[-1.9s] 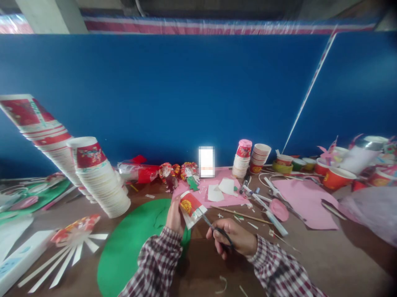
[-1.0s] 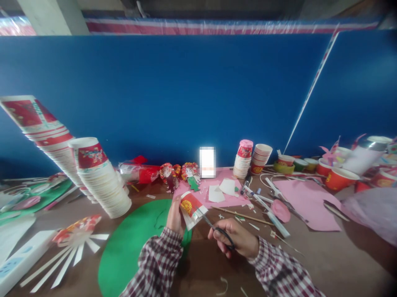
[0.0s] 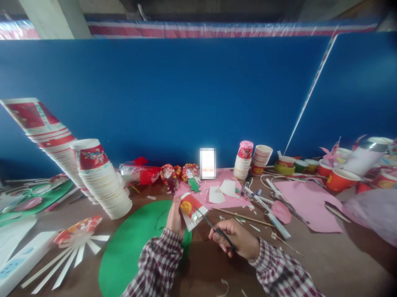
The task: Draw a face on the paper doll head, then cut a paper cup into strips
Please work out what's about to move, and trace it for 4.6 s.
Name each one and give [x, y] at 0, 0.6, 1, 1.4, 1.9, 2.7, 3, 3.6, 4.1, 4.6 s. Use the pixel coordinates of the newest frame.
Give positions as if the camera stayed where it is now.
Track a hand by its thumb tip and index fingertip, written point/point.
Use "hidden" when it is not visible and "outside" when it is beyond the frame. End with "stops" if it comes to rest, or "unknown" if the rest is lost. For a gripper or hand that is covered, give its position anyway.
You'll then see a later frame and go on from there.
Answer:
red and white paper cup with cut strips: [192, 210] [196, 212] [198, 213] [198, 213] [197, 213] [201, 215] stops
left hand: [183, 197]/[189, 196] [188, 199]/[191, 198] [190, 200]/[192, 199] [189, 200]/[193, 199] [189, 199]/[193, 199] [193, 201]/[196, 201] [193, 201]/[196, 200] [192, 201]/[195, 200] [194, 202]/[197, 202] [194, 202]/[198, 203]
right hand: [213, 235]/[211, 240] [214, 233]/[209, 240] [214, 232]/[211, 239] [214, 232]/[212, 239] [212, 235]/[209, 238] [214, 230]/[211, 239] [213, 230]/[210, 238] [214, 230]/[210, 238] [218, 228]/[214, 238] [217, 227]/[213, 237]

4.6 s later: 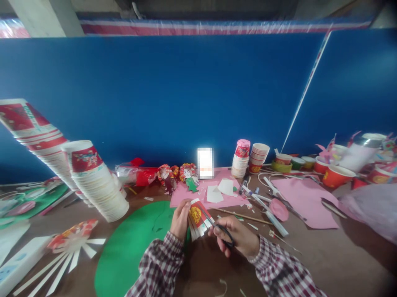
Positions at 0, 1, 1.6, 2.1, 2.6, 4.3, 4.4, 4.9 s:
red and white paper cup with cut strips: [199, 217] [200, 217] [191, 214] [193, 213] [192, 210] [185, 207] [185, 207] [182, 208]
black-handled scissors: [216, 225] [219, 223] [217, 217] stops
left hand: [191, 203]/[195, 203] [193, 204]/[197, 205] [183, 197]/[191, 201] [185, 198]/[193, 196] [183, 198]/[190, 193] [178, 199]/[189, 194] [177, 199]/[188, 193] [175, 201]/[184, 193]
right hand: [214, 227]/[210, 237] [218, 222]/[216, 236] [217, 221]/[211, 226] [213, 218]/[212, 226] [209, 222]/[209, 223] [210, 222]/[208, 213] stops

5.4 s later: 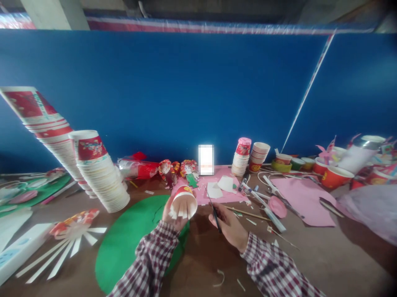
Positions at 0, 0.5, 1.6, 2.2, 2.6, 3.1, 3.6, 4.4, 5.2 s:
red and white paper cup with cut strips: [184, 201] [187, 202] [190, 200] [190, 197] [186, 197] [183, 195] [189, 199] [192, 200] [192, 201]
black-handled scissors: [215, 214] [214, 213] [214, 213] [215, 209] [209, 216] [206, 223] stops
left hand: [176, 195]/[185, 190] [180, 191]/[192, 189] [181, 193]/[188, 190] [181, 191]/[188, 187] [178, 189]/[185, 185] [173, 190]/[176, 186] [183, 191]/[182, 185] [187, 191]/[186, 187] [183, 190]/[184, 190]
right hand: [209, 216]/[207, 207] [208, 219]/[207, 208] [209, 216]/[218, 220] [211, 213]/[216, 210] [207, 227]/[206, 216] [207, 234]/[204, 227] [205, 235]/[202, 227] [205, 233]/[201, 226] [205, 231]/[202, 227]

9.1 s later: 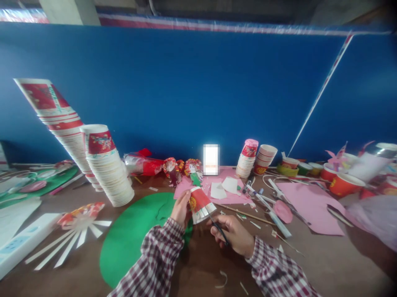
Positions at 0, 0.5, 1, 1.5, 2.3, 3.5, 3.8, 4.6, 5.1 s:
right hand: [210, 229]/[208, 226] [210, 228]/[207, 227] [210, 229]/[207, 227] [209, 228]/[208, 229] [209, 227]/[208, 227] [210, 225]/[208, 226] [211, 224]/[209, 226] [213, 224]/[214, 230] [213, 223]/[216, 231]

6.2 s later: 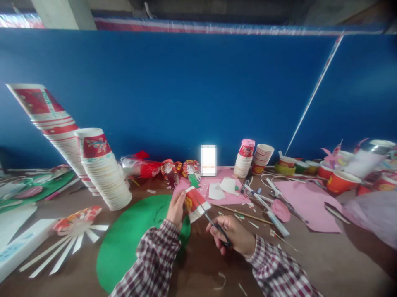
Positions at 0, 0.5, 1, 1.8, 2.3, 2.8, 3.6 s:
red and white paper cup with cut strips: [196, 203] [188, 200] [192, 203] stops
left hand: [188, 191]/[189, 191] [178, 187]/[181, 188] [184, 190]/[187, 191] stops
right hand: [211, 227]/[209, 233] [208, 237]/[207, 239] [210, 231]/[208, 233] stops

